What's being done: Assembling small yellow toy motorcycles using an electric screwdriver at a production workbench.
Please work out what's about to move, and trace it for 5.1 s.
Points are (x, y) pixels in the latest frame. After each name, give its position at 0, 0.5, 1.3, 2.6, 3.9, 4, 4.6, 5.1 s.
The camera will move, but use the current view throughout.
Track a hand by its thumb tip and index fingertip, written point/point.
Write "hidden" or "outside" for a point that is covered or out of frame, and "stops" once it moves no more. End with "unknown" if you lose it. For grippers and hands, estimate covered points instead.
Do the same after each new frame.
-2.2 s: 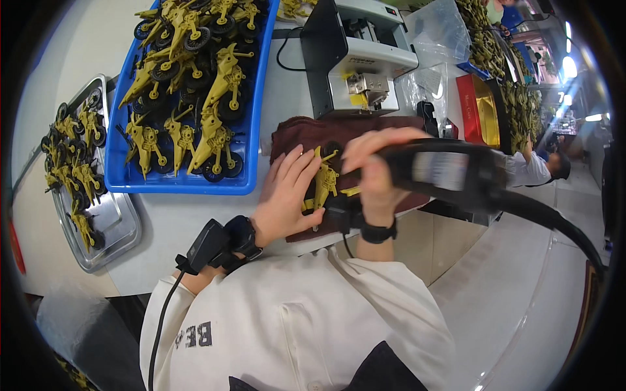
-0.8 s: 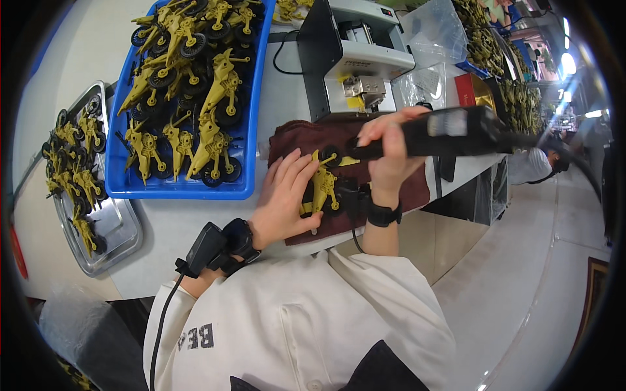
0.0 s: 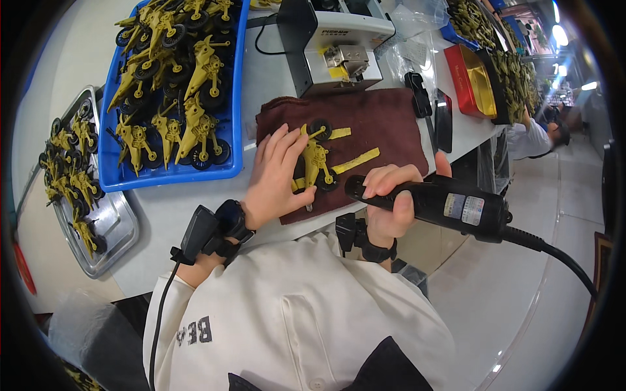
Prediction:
black electric screwdriver: (435, 202) (420, 188) (414, 180) (419, 204) (420, 205) (410, 214) (419, 173) (389, 237)
right hand: (405, 198)/(443, 147) (367, 176)/(395, 154) (353, 175)/(396, 128) (376, 201)/(408, 156) (400, 196)/(424, 162) (384, 209)/(419, 170) (400, 166)/(425, 139) (337, 215)/(396, 179)

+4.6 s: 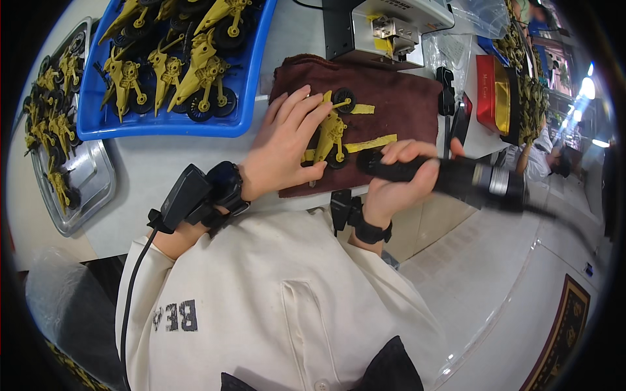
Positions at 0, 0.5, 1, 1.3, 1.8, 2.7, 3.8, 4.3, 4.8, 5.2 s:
black electric screwdriver: (446, 176) (409, 239) (448, 183) (446, 190) (439, 211) (475, 220) (446, 202) stops
right hand: (432, 164)/(458, 141) (354, 201)/(431, 179) (438, 166)/(460, 140) (426, 172)/(455, 142) (386, 191)/(439, 155) (488, 235)/(510, 189) (477, 244)/(469, 161) (456, 263)/(452, 168) (457, 262)/(456, 158) (478, 259)/(466, 154)

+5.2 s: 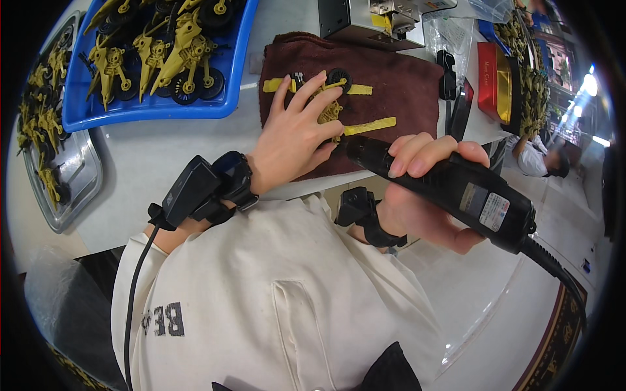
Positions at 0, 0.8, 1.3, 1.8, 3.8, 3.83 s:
black electric screwdriver: (448, 190) (443, 193) (460, 205) (415, 184) (476, 187) (476, 185)
yellow toy motorcycle: (330, 109) (328, 110) (323, 102) (323, 102) (312, 221) (313, 220)
left hand: (327, 145)/(333, 134) (326, 147)/(337, 132) (410, 228)/(461, 171) (488, 235)/(499, 208) (314, 221)/(323, 194) (316, 223)/(324, 196)
right hand: (486, 253)/(476, 138) (414, 204)/(455, 153) (426, 181)/(453, 144) (414, 199)/(440, 154) (535, 227)/(540, 184) (535, 228)/(541, 184)

